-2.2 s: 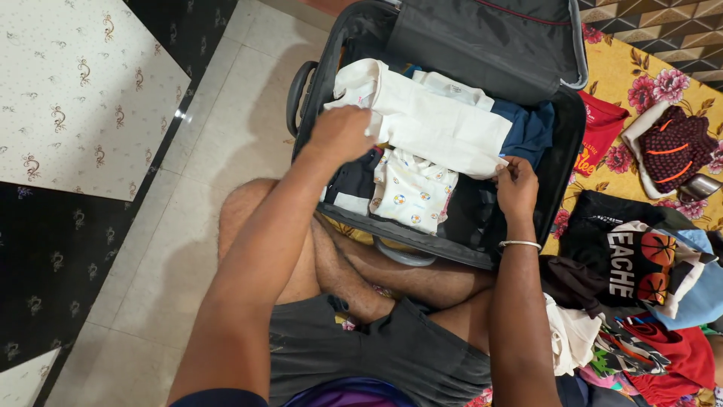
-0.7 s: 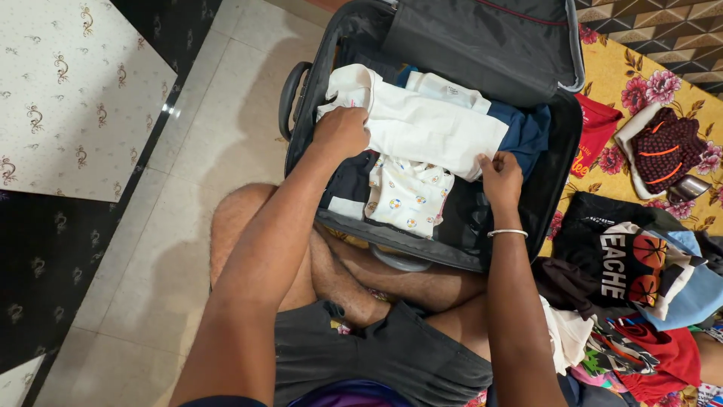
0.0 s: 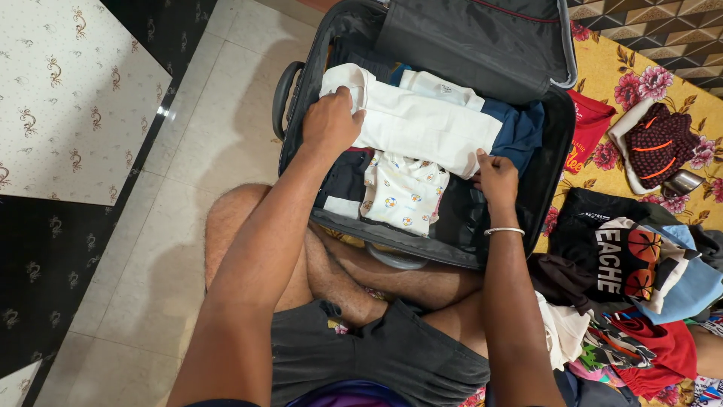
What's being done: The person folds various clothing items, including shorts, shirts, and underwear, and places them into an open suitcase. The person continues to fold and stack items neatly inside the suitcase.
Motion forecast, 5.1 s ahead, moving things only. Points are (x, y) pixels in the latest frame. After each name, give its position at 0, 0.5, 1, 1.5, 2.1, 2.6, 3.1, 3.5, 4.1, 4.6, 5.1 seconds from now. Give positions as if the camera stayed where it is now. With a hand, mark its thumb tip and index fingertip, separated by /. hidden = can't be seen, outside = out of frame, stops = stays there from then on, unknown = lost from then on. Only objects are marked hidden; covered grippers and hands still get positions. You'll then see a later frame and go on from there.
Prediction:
white sleeveless undershirt: (415, 122) (412, 121) (411, 121) (412, 122) (441, 133) (436, 132) (408, 128) (409, 129) (415, 122) (419, 130) (386, 118)
left hand: (361, 113)/(344, 102) (364, 115)/(349, 106) (365, 116)/(350, 107) (366, 116)/(351, 108) (356, 96)/(348, 80) (361, 101)/(352, 75) (363, 98)/(351, 73) (363, 96)/(351, 72) (414, 155)/(403, 141) (398, 114)/(390, 98) (334, 44)/(329, 41)
right hand: (479, 151)/(481, 161) (478, 149)/(483, 152) (482, 150)/(484, 155) (482, 150)/(494, 145) (529, 146)/(533, 145) (521, 147)/(530, 149) (441, 136)/(455, 123) (474, 144)/(477, 151) (458, 146)/(473, 149) (468, 143)/(470, 144) (415, 119)/(427, 113)

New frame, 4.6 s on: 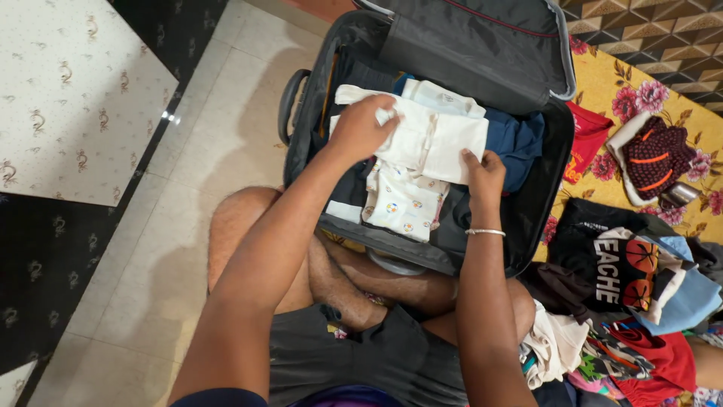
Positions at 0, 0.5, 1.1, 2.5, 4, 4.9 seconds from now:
white sleeveless undershirt: (420, 137) (390, 125) (380, 132) (415, 154) (453, 125) (453, 125)
white sleeveless undershirt: (558, 341) (558, 341) (558, 341) (558, 341) (563, 323) (653, 378)
left hand: (400, 121)/(392, 106) (341, 53)/(337, 50) (341, 53)/(333, 50) (408, 110)/(433, 130) (399, 130)/(389, 105) (395, 128)/(384, 106)
right hand: (467, 151)/(469, 153) (416, 127)/(427, 121) (400, 128)/(412, 122) (452, 152)/(440, 139) (540, 323)/(547, 319) (708, 398)/(717, 398)

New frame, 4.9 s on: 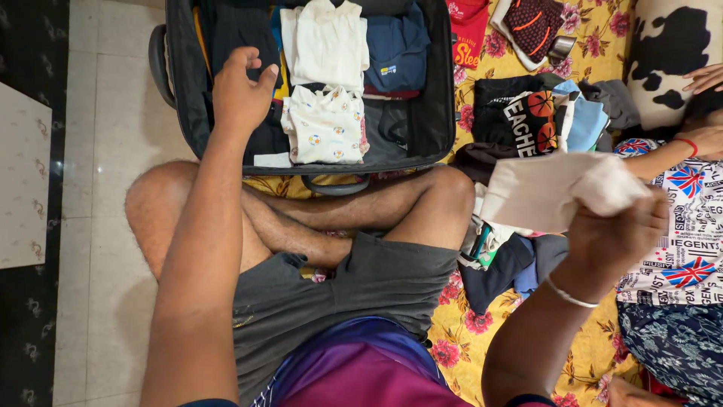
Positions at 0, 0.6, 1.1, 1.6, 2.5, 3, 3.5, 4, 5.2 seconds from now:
white sleeveless undershirt: (556, 190) (409, 196) (342, 149) (302, 120) (370, 81) (375, 135) (278, 91) outside (280, 64)
left hand: (274, 70)/(254, 52) (290, 81)/(274, 60) (361, 143)/(359, 111) (298, 86)/(314, 79) (208, 77)/(163, 47) (342, 146)/(333, 108) (211, 34)/(216, 26) outside (231, 113)/(236, 113)
right hand: (598, 188)/(604, 186) (505, 135)/(507, 134) (424, 85)/(416, 87) (338, 170)/(349, 135) (394, 101)/(389, 83) (334, 122)/(348, 113) (383, 112)/(393, 107) outside (361, 97)/(362, 93)

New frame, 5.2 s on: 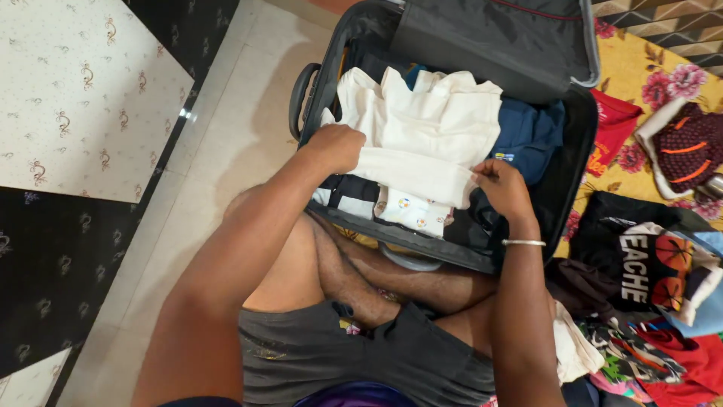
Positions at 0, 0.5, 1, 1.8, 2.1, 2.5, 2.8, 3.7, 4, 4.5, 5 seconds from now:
white sleeveless undershirt: (415, 136) (422, 134) (420, 138) (414, 157) (414, 159) (414, 159) (413, 159) (425, 148) (433, 151) stops
left hand: (349, 151)/(353, 151) (375, 97)/(374, 81) (387, 88)/(394, 72) (366, 123)/(373, 118) (365, 149)/(363, 138) (381, 118)/(387, 92) (371, 122)/(374, 107) (354, 98)/(365, 88) (357, 96)/(362, 88) (361, 108)/(369, 99) (416, 182)/(429, 142)
right hand: (475, 175)/(478, 171) (492, 147)/(499, 142) (485, 110)/(487, 89) (499, 167)/(505, 155) (486, 178)/(489, 172) (482, 156)/(492, 152) (467, 162)/(472, 162) (497, 157)/(502, 154) (509, 158)/(514, 155) (507, 163)/(512, 153) (504, 166)/(515, 155)

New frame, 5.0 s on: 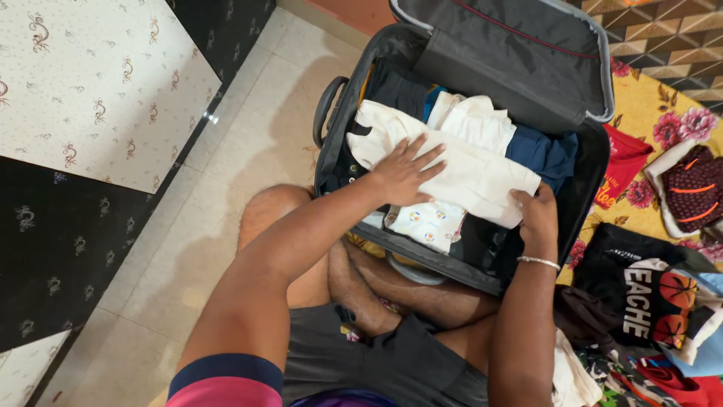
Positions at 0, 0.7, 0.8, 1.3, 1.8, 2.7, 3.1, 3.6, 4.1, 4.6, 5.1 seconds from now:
white sleeveless undershirt: (446, 166) (454, 172) (452, 172) (420, 165) (435, 165) (437, 163) (399, 158) (402, 161) (410, 151) stops
left hand: (428, 199)/(443, 162) (422, 139)/(413, 92) (422, 138)/(413, 91) (420, 140)/(412, 96) (423, 156)/(427, 116) (403, 101)/(392, 74) (398, 91)/(387, 69) (399, 118)/(386, 110) (381, 137)/(384, 129) (394, 149)/(379, 136) (386, 157)/(388, 155)
right hand: (514, 191)/(525, 181) (519, 183)/(540, 172) (516, 182)/(541, 169) (444, 169)/(461, 159) (479, 176)/(484, 180) (499, 174)/(506, 177) (409, 148)/(424, 142) (432, 151)/(444, 149) (430, 156)/(446, 154) stops

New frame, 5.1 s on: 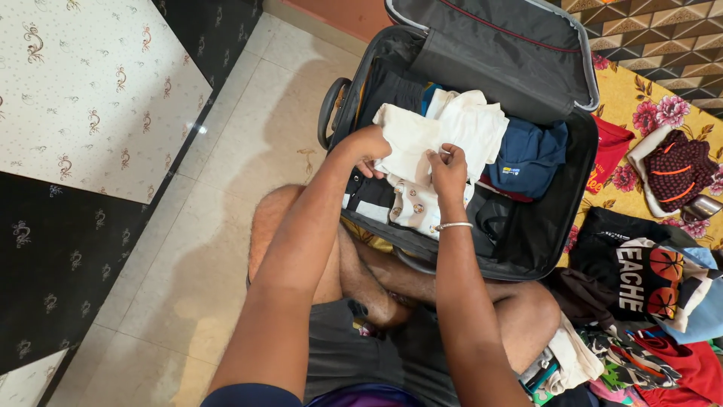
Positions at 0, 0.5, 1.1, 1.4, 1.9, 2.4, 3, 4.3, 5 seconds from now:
white sleeveless undershirt: (408, 144) (409, 140) (406, 149) (404, 144) (440, 125) (443, 149) (441, 188) (461, 125) (461, 122)
left hand: (383, 153)/(384, 151) (391, 155)/(396, 152) (397, 150)/(384, 137) (401, 156)/(386, 145) (398, 91)/(430, 142) (426, 113)/(450, 127) (437, 169)/(437, 169) (415, 93)/(405, 89) (413, 90)/(399, 83)
right hand: (430, 151)/(441, 147) (427, 152)/(441, 147) (425, 155)/(438, 147) (422, 157)/(434, 147) (440, 149)/(447, 134) (462, 174)/(485, 155) (464, 184)/(461, 171) (423, 131)/(443, 105) (425, 128)/(442, 101)

